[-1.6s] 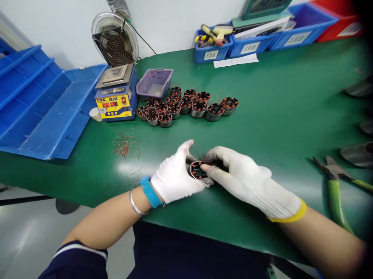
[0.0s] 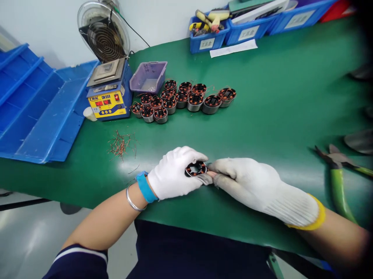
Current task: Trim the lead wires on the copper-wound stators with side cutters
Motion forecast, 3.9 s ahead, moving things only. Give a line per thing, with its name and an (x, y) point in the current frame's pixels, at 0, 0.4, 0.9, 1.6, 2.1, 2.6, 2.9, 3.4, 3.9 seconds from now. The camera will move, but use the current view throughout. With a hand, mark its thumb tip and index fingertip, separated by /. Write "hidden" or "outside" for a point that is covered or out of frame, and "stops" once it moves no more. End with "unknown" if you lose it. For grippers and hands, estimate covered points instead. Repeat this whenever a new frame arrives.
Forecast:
copper-wound stator: (196, 169) (201, 172) (202, 170) (202, 172) (202, 172) (201, 169) (207, 164) (205, 183) (210, 188)
left hand: (208, 180)/(206, 162) (203, 175)/(205, 170) (204, 173)/(204, 169) (203, 175)/(204, 167) (205, 174)/(203, 169) (201, 162)/(195, 141) (217, 185)/(209, 153) (199, 153)/(206, 186) (213, 197)/(219, 183)
right hand: (211, 172)/(211, 180) (215, 170)/(226, 182) (217, 154)/(217, 162) (217, 173)/(216, 178) (203, 178)/(212, 182) (209, 169)/(216, 184) (219, 177)/(224, 190) (225, 187)/(241, 202) (223, 190)/(237, 201)

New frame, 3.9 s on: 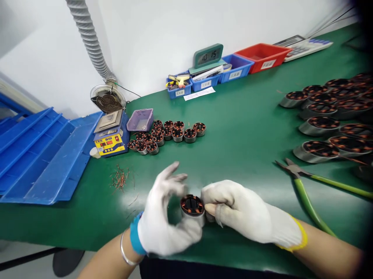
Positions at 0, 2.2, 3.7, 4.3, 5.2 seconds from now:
copper-wound stator: (192, 209) (176, 188) (167, 196) (231, 158) (283, 156)
copper-wound stator: (152, 148) (152, 148) (152, 148) (151, 148) (146, 161)
green-handled side cutters: (305, 177) (234, 207) (207, 205) (208, 201) (274, 181)
left hand: (195, 217)/(196, 203) (183, 188)/(184, 190) (159, 164)/(162, 163) (160, 152)/(153, 146) (157, 164)/(151, 165)
right hand: (204, 211)/(219, 220) (226, 226)/(209, 211) (211, 221)/(208, 199) (220, 162)/(226, 153) (221, 199)/(228, 174)

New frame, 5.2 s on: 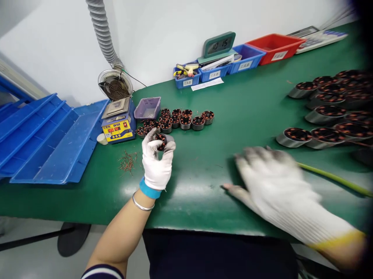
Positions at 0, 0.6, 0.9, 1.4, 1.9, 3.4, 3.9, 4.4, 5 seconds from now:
copper-wound stator: (160, 142) (199, 172) (198, 172) (199, 171) (199, 173) (197, 169) stops
left hand: (170, 145)/(164, 146) (206, 179)/(199, 174) (211, 181)/(189, 148) (208, 175)/(193, 146) (204, 171)/(196, 145) (208, 177)/(184, 140) (207, 180)/(186, 140) (203, 179)/(189, 140) (202, 180)/(194, 143)
right hand: (227, 180)/(235, 159) (211, 155)/(205, 153) (206, 168)/(205, 166) (209, 170)/(211, 170) (204, 167)/(205, 169) unknown

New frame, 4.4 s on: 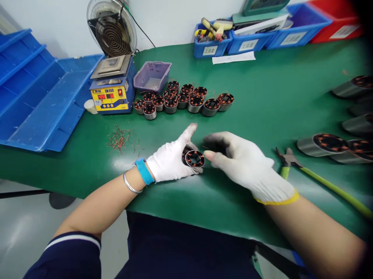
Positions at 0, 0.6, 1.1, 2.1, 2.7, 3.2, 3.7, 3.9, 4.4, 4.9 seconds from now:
left hand: (200, 170)/(195, 123) (198, 172)/(200, 128) (198, 172)/(203, 136) (199, 171)/(196, 150) (200, 171)/(195, 152) (201, 163)/(204, 156) (199, 165)/(201, 160) (198, 163)/(201, 161) (196, 162)/(199, 161) (192, 167)/(198, 164)
right hand: (206, 151)/(204, 147) (211, 159)/(202, 152) (226, 158)/(224, 154) unknown

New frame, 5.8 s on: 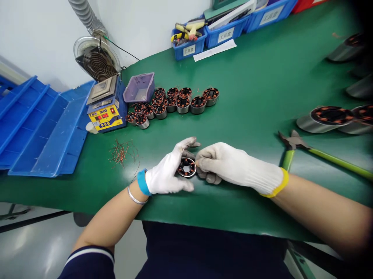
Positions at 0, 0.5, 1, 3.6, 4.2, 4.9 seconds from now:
copper-wound stator: (186, 167) (192, 160) (194, 171) (175, 154) (174, 158) (189, 156)
green-handled side cutters: (300, 151) (300, 151) (300, 151) hidden (203, 177) (205, 181)
left hand: (199, 186)/(195, 140) (200, 179)/(195, 150) (186, 153)/(198, 167) (182, 153)/(182, 155) (183, 160)/(181, 162) (142, 132)/(140, 120)
right hand: (196, 166)/(201, 173) (201, 169)/(212, 176) (204, 172)/(223, 182) unknown

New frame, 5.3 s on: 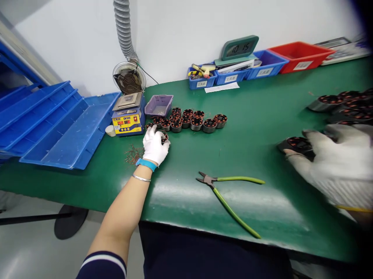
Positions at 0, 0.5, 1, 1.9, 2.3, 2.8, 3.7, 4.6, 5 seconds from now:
copper-wound stator: (242, 157) (299, 144) stops
copper-wound stator: (163, 138) (149, 129) (203, 169) (208, 173) (208, 174) (207, 173) (205, 173) (203, 172) (207, 172)
green-handled side cutters: (219, 186) (219, 186) (243, 184) (267, 167) stops
left hand: (167, 142)/(164, 139) (156, 128)/(149, 128) (209, 175)/(203, 167) (221, 185)/(206, 159) (219, 183)/(208, 166) (218, 185)/(205, 167) (216, 185)/(205, 170) (209, 177)/(211, 170) (208, 176)/(210, 171)

